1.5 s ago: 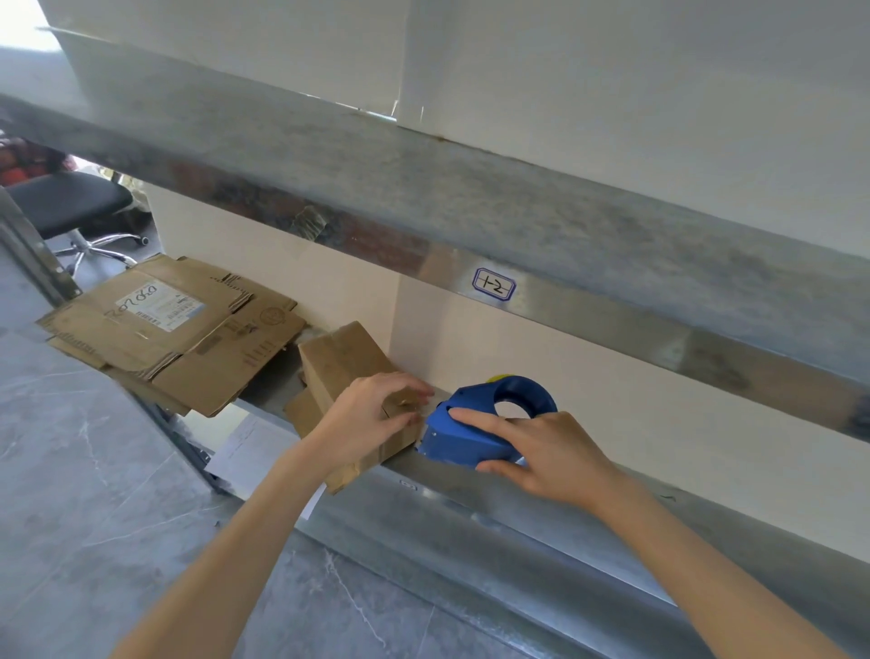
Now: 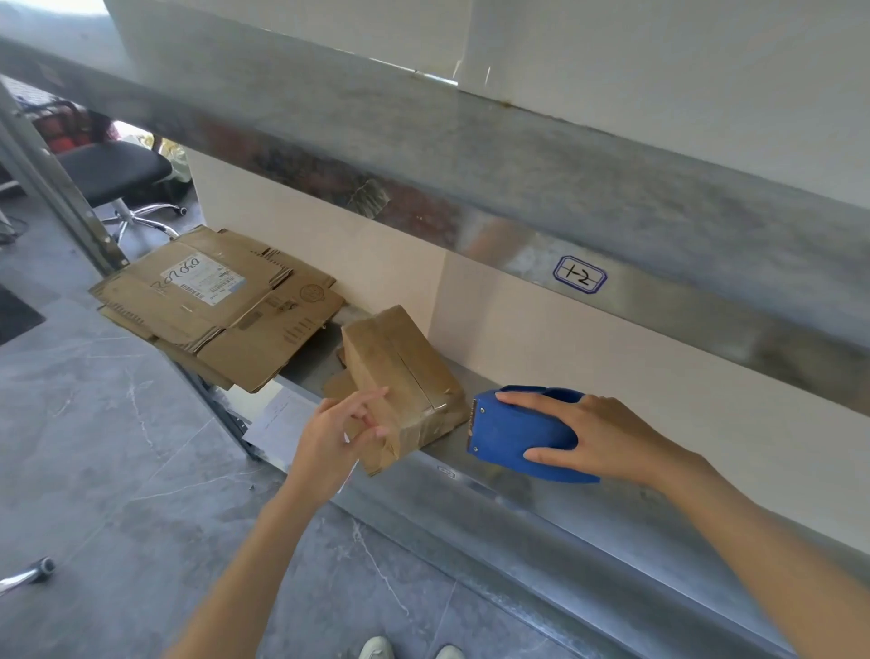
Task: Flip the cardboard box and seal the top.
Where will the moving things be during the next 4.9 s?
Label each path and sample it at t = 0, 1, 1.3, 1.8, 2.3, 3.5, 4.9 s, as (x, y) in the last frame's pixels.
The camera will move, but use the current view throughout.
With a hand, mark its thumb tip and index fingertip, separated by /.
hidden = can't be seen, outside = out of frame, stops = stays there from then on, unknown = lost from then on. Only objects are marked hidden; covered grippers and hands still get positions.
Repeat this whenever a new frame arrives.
blue tape dispenser: (533, 432) (524, 414) (521, 410) (522, 409) (522, 400) (504, 407) (492, 391)
left hand: (386, 427)/(390, 389) (381, 398)/(387, 398) (406, 416)/(388, 400) (407, 423)/(386, 399) (416, 438)/(415, 366) (400, 440)/(415, 379) (403, 435)/(415, 383)
right hand: (525, 448)/(501, 391) (520, 426)/(508, 368) (518, 422)/(501, 366) (518, 423)/(499, 370) (520, 415)/(505, 362) (497, 419)/(471, 369) (471, 401)/(459, 353)

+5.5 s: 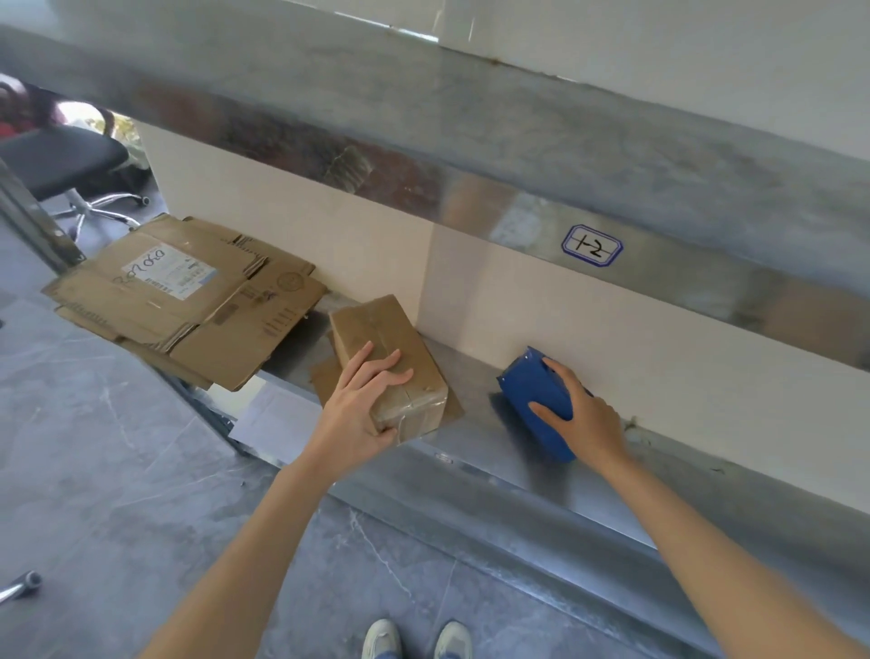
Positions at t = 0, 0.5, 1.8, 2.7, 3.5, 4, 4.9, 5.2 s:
left hand: (396, 426)/(406, 372) (396, 427)/(405, 371) (409, 416)/(402, 370) (389, 395)/(392, 367) (360, 410)/(390, 369) (376, 400)/(389, 368) (410, 412)/(391, 369) (415, 409)/(392, 371)
right hand: (532, 401)/(545, 361) (526, 408)/(540, 368) (414, 408)/(415, 368) (427, 374)/(417, 371) (439, 376)/(423, 370) (437, 375)/(423, 370) (420, 407)/(425, 375) (411, 403)/(423, 376)

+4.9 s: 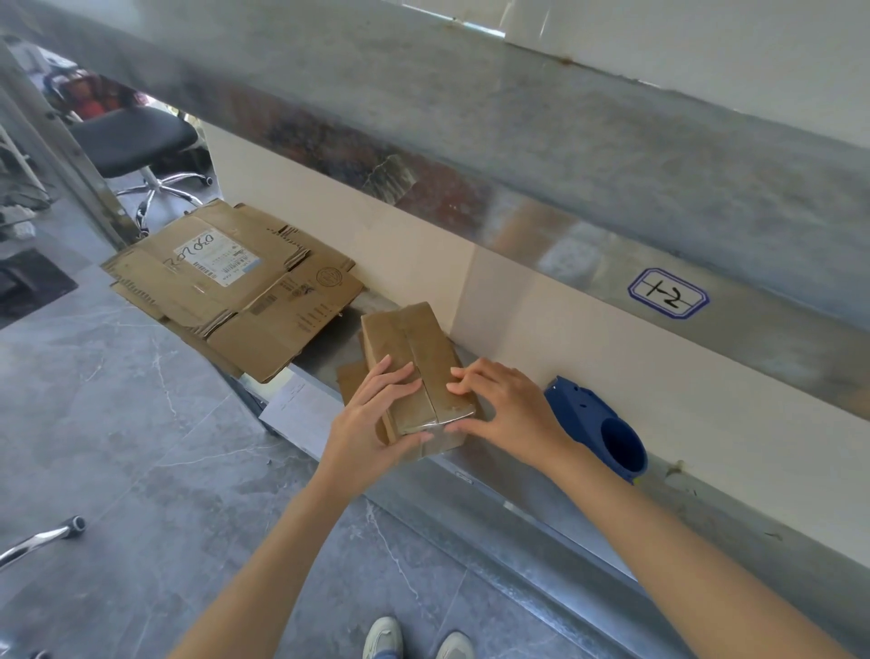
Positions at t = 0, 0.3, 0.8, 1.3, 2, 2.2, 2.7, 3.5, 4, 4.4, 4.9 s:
small brown cardboard box: (417, 376) (415, 378) (412, 383) (413, 384) (407, 403) (398, 409) (388, 417) (369, 391) (413, 393) (415, 387) (406, 382)
left hand: (434, 431)/(419, 382) (439, 428)/(420, 384) (426, 417)/(419, 382) (422, 420)/(415, 361) (373, 416)/(365, 342) (368, 430)/(342, 355) (325, 434)/(317, 385) (373, 475)/(309, 391) (410, 450)/(380, 392) (417, 437)/(398, 384) (405, 433)/(383, 370)
right hand: (445, 426)/(454, 391) (436, 422)/(452, 392) (447, 404)/(450, 392) (447, 419)/(450, 370) (476, 418)/(467, 371) (441, 424)/(467, 361) (437, 438)/(454, 360) (408, 396)/(429, 339) (425, 453)/(428, 369) (447, 429)/(433, 368) (484, 420)/(490, 362)

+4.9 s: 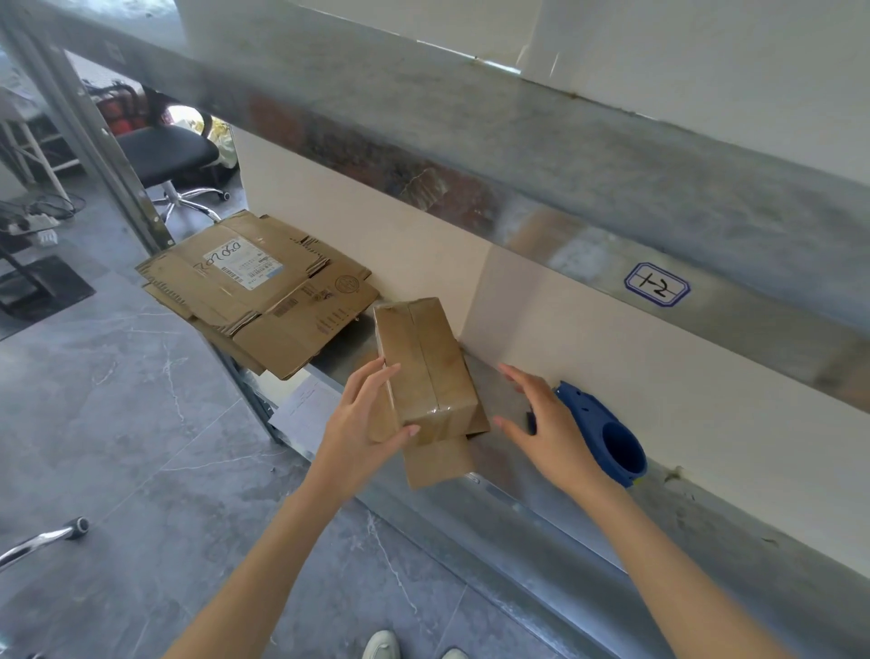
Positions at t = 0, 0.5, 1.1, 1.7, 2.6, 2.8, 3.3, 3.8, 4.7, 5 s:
blue tape dispenser: (598, 435) (576, 439) (581, 437) (555, 400) (488, 451) (514, 459) (517, 451) (511, 446) (508, 434) (512, 435)
left hand: (418, 426)/(399, 366) (402, 429)/(386, 372) (391, 420)/(380, 356) (438, 388)/(447, 353) (402, 411)/(406, 415) (365, 420)/(366, 424) (386, 419)/(401, 396) (395, 418)/(401, 395) (395, 397)/(403, 391) (402, 417)/(405, 395)
right hand: (492, 417)/(499, 362) (568, 457)/(585, 408) (572, 451)/(579, 386) (541, 423)/(553, 346) (482, 474)/(467, 397) (506, 475)/(487, 402) (505, 464)/(491, 391) (502, 461)/(489, 388) (503, 451)/(491, 381) (504, 454)/(492, 383)

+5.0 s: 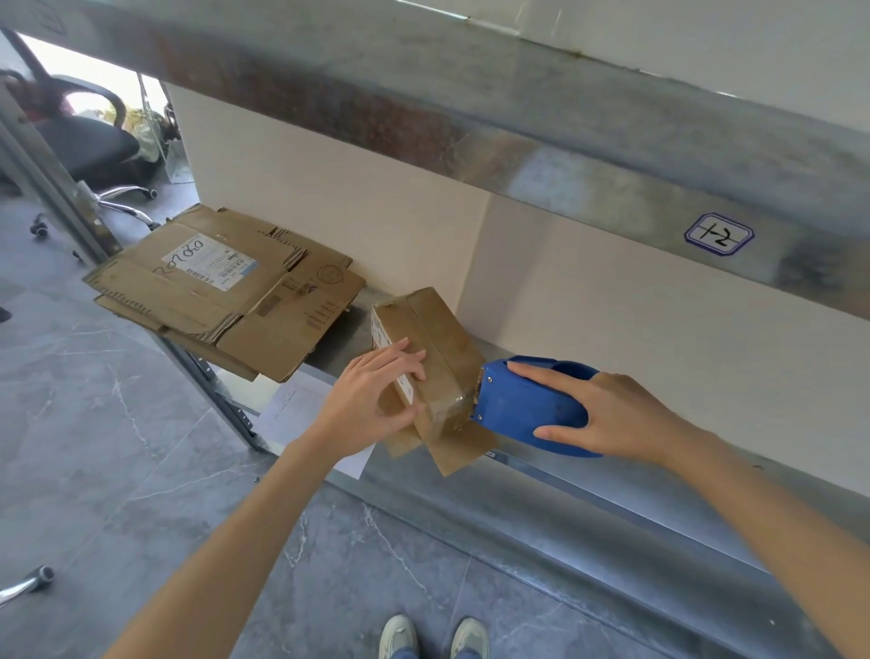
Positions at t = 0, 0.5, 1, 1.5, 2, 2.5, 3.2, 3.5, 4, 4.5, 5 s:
blue tape dispenser: (538, 405) (543, 405) (546, 405) (545, 413) (546, 410) (587, 393) (564, 386) (551, 399) (573, 395) (570, 393) (594, 387)
left hand: (420, 403)/(421, 381) (425, 410)/(424, 382) (439, 424)/(440, 372) (443, 431)/(447, 379) (442, 425)/(442, 365) (441, 423)/(443, 363) (443, 425)/(442, 364) (444, 427)/(447, 367) (443, 427)/(442, 368) (444, 428)/(440, 372) (457, 415)/(444, 368)
right hand: (533, 424)/(516, 356) (535, 423)/(519, 355) (539, 423)/(523, 354) (532, 435)/(510, 366) (531, 428)/(508, 366) (570, 411)/(552, 350) (527, 407)/(516, 352) (513, 403)/(496, 348) (550, 403)/(563, 353) (554, 391)/(564, 361) (487, 405)/(487, 351)

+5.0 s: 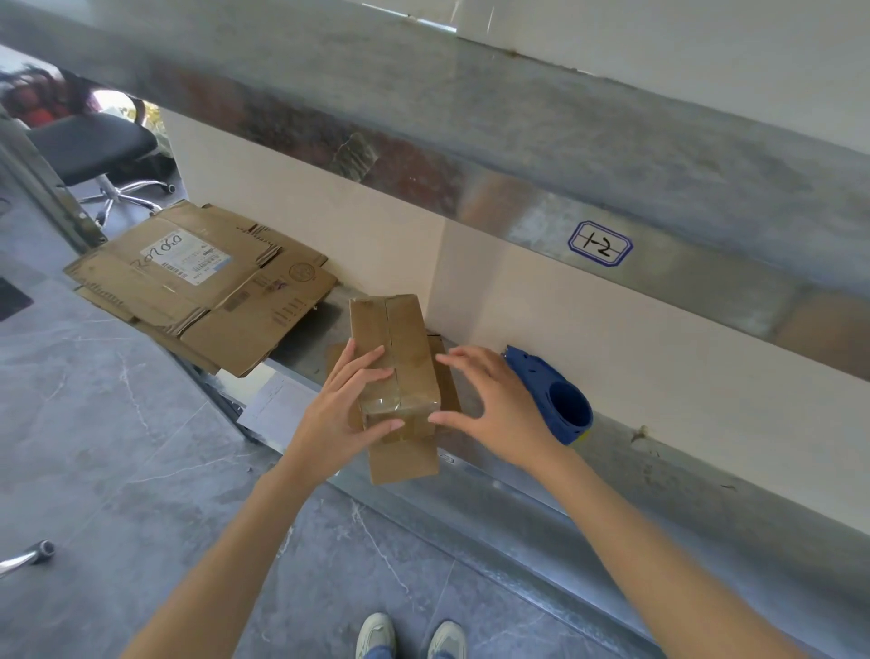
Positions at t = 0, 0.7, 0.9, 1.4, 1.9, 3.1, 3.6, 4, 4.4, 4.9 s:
left hand: (401, 418)/(393, 371) (369, 409)/(391, 373) (366, 404)/(388, 373) (353, 409)/(377, 379) (367, 403)/(373, 381) (394, 410)/(376, 370) (381, 420)/(373, 370) (363, 419)/(372, 369) (359, 419)/(372, 362) (370, 395)/(357, 344)
right hand: (430, 410)/(438, 355) (410, 402)/(411, 378) (429, 389)/(413, 373) (434, 396)/(415, 373) (425, 387)/(418, 372) (393, 411)/(415, 372) (426, 410)/(416, 369) (438, 391)/(414, 369) (416, 377)/(410, 352) (397, 414)/(414, 326)

